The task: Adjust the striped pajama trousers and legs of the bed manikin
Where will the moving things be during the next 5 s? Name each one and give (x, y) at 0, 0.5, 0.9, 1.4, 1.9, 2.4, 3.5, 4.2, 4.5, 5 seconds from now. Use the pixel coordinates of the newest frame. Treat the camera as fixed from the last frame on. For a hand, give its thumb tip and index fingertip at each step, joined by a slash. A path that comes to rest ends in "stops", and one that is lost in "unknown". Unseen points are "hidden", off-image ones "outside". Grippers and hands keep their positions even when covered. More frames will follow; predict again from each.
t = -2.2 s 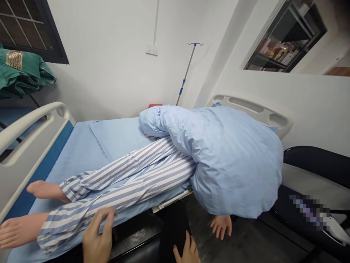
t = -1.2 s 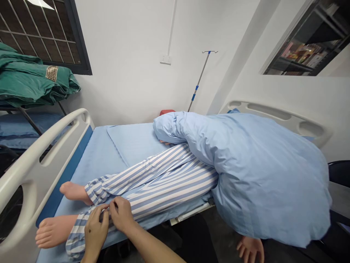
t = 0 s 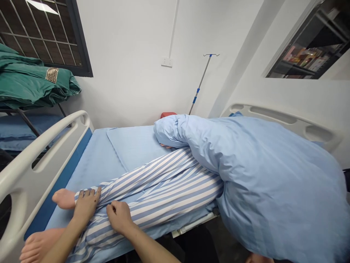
blue and white striped pajama trousers: (156, 196) (155, 191) (158, 191) (163, 184) (164, 185) (170, 182) (176, 184) (168, 183) (164, 187) (159, 189)
left hand: (94, 199)/(100, 189) (103, 176)/(106, 180) (108, 171)/(109, 178) (130, 160)/(130, 168) (147, 153)/(148, 159) (162, 150)/(162, 156) (180, 148)/(180, 152) (117, 172)/(116, 179) (110, 177)/(110, 183) (109, 178)/(109, 182)
right hand: (111, 206)/(110, 216) (108, 170)/(107, 179) (110, 168)/(109, 176) (135, 156)/(136, 163) (152, 150)/(151, 157) (165, 146)/(165, 153) (184, 141)/(184, 145) (181, 143)/(180, 148) (178, 144)/(178, 148) (120, 169)/(120, 173)

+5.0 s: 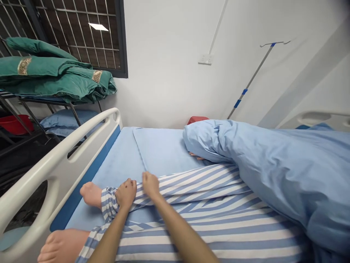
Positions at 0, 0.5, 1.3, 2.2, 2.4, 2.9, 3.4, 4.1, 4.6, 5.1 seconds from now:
blue and white striped pajama trousers: (189, 213) (192, 212) (196, 208) (212, 205) (215, 205) (216, 208) (204, 206) (196, 206) (192, 208) (195, 206)
left hand: (131, 182)/(131, 185) (135, 180)/(135, 181) (165, 167)/(165, 175) (205, 161)/(206, 168) (211, 160)/(212, 165) (222, 161)/(222, 165) (186, 163)/(186, 172) (134, 178)/(134, 185) (133, 174)/(134, 183) (153, 170)/(153, 179)
right hand: (144, 174)/(143, 179) (139, 174)/(138, 182) (172, 159)/(173, 168) (212, 159)/(212, 166) (217, 157)/(218, 165) unknown

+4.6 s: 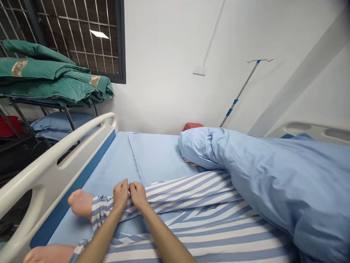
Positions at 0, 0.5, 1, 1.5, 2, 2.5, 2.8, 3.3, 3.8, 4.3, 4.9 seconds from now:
blue and white striped pajama trousers: (186, 218) (188, 216) (191, 212) (201, 214) (199, 222) (190, 237) (188, 237) (187, 236) (191, 238) (196, 237) (209, 237)
left hand: (127, 181)/(127, 191) (147, 177)/(147, 187) (173, 173)/(173, 182) (193, 169)/(195, 177) (187, 180)/(185, 189) (124, 234)/(117, 251) (120, 234)/(124, 234) (139, 228)/(141, 239) (177, 230)/(173, 245) (211, 239)/(207, 253) (246, 235)/(243, 251)
right hand: (131, 183)/(129, 193) (152, 176)/(151, 186) (178, 170)/(178, 179) (201, 170)/(199, 177) (206, 170)/(204, 178) (162, 215)/(161, 230) (122, 241)/(119, 258) (159, 229)/(156, 248) (192, 233)/(188, 250) (231, 237)/(226, 251) (261, 240)/(255, 254)

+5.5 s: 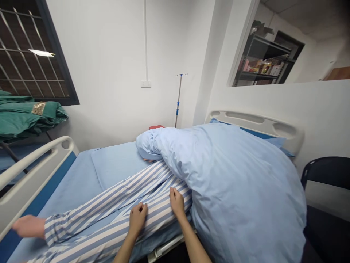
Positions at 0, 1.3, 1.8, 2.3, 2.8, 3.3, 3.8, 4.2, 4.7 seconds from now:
left hand: (146, 204)/(143, 214) (67, 249)/(75, 242) (71, 224)/(67, 236) unknown
right hand: (171, 188)/(170, 197) (61, 239)/(60, 255) (80, 225)/(75, 242) (83, 220)/(77, 234) (95, 219)/(92, 230) (99, 213)/(93, 226) (99, 211)/(98, 224) (102, 209)/(101, 223) (107, 210)/(103, 223)

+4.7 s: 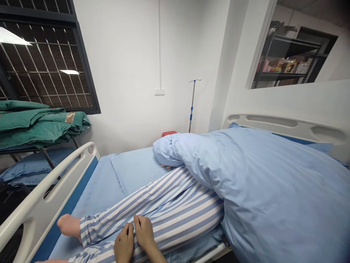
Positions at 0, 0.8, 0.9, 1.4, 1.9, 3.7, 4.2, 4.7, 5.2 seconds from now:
right hand: (137, 214)/(133, 227) (142, 211)/(141, 224) (144, 210)/(143, 224) (150, 207)/(150, 219) (159, 204)/(159, 217) (206, 191)/(202, 197) (167, 207)/(167, 214) (106, 231)/(104, 244) (111, 226)/(111, 241)

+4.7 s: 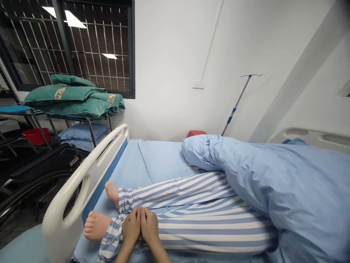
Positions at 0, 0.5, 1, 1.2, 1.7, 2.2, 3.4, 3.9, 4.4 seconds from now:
left hand: (138, 211)/(139, 212) (145, 207)/(145, 215) (160, 205)/(161, 213) (167, 204)/(167, 214) (186, 208)/(185, 219) (204, 209)/(203, 219) (239, 221)/(233, 215) (108, 202)/(114, 197) (183, 234)/(181, 230)
right hand: (142, 208)/(139, 218) (148, 206)/(146, 218) (165, 206)/(163, 219) (174, 205)/(172, 218) (196, 206)/(193, 218) (214, 206)/(211, 217) (242, 208)/(238, 214) (236, 208)/(236, 214) (234, 212)/(235, 218)

